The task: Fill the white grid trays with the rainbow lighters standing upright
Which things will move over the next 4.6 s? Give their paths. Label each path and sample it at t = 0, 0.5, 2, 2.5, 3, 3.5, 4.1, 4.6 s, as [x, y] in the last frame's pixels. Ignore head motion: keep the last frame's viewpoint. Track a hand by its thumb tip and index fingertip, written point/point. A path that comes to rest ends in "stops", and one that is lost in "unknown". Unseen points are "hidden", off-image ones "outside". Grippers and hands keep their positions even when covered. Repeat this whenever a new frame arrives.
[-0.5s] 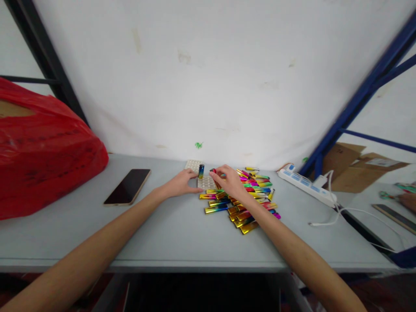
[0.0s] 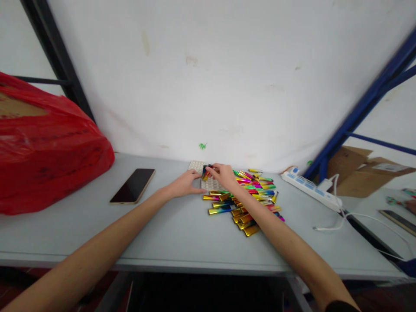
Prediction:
green and gold lighter: hidden hidden [233, 191] [227, 176] [225, 176] [227, 176] [230, 177] [222, 175]
right hand: [205, 169]/[210, 175] [203, 175]/[209, 177] [229, 197]/[226, 194] [224, 175]/[226, 177] [221, 172]/[221, 177] unknown

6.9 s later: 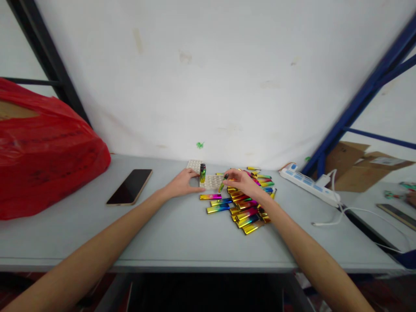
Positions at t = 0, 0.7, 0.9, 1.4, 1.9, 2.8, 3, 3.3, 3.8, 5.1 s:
green and gold lighter: [223, 183] [224, 178] [224, 179] [227, 180] [225, 182] [212, 178] [207, 177] [202, 179] stops
magenta and gold lighter: [211, 197] [211, 197] [211, 197] [211, 197] [211, 197] [211, 197] [211, 197] [211, 197] [211, 197] [221, 181]
left hand: [206, 190]/[202, 179] [205, 192]/[202, 171] [205, 191]/[201, 163] [205, 192]/[203, 163] stops
right hand: [223, 183]/[223, 178] [222, 171]/[217, 177] [223, 170]/[221, 183] [225, 174]/[227, 184] [222, 174]/[226, 187] [209, 178]/[211, 182] [206, 177]/[207, 179] [204, 179]/[205, 180] [208, 186]/[210, 187] [220, 174]/[218, 176]

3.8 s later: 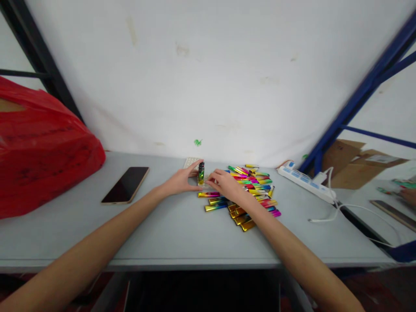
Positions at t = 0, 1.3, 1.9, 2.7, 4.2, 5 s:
magenta and gold lighter: [209, 195] [219, 179] [226, 178] [226, 179] [213, 178] [203, 180]
right hand: [206, 184]/[208, 185] [218, 172]/[216, 174] [217, 175]/[225, 185] [216, 178]/[223, 186] [206, 178]/[210, 182] [199, 181]/[206, 179]

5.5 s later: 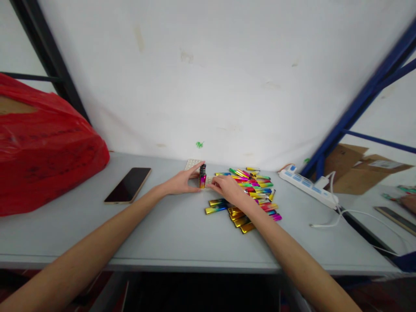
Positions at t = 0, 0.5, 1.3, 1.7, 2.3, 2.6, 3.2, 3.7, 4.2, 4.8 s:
blue and gold lighter: [218, 202] [220, 200] [224, 180] [225, 175] [228, 179] [227, 179] [216, 178] [211, 177] stops
right hand: [206, 186]/[212, 188] [218, 205]/[216, 201] [219, 176]/[222, 182] [219, 172]/[220, 180] [219, 176]/[227, 186] [218, 176]/[226, 186] [211, 176]/[215, 181] [209, 179]/[210, 179] [208, 182]/[210, 181] [222, 177]/[221, 175]

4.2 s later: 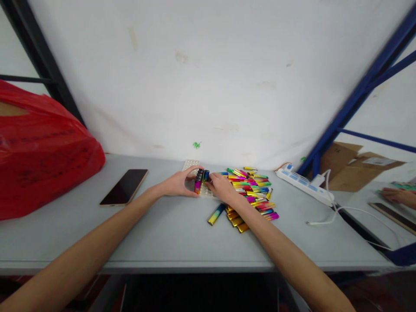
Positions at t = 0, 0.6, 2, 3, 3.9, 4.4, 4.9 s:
blue and gold lighter: hidden [217, 176] [219, 177] [219, 166] [226, 175] [220, 174] [213, 177]
right hand: [205, 183]/[207, 181] [220, 177]/[218, 175] [215, 179]/[216, 178] [219, 170]/[220, 164] [217, 170]/[223, 183] [214, 172]/[216, 181] [208, 177]/[212, 183]

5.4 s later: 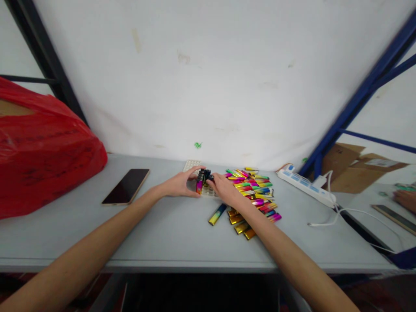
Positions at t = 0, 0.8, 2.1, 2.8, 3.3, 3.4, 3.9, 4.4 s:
magenta and gold lighter: hidden hidden [231, 170] [228, 173] [228, 173] [228, 175] [225, 178] [220, 178]
right hand: [206, 182]/[209, 182] [215, 177]/[218, 180] [229, 170]/[228, 170] [220, 173]/[230, 180] [220, 170]/[227, 181] [219, 171]/[229, 183] [218, 177]/[224, 186] [215, 176]/[216, 182]

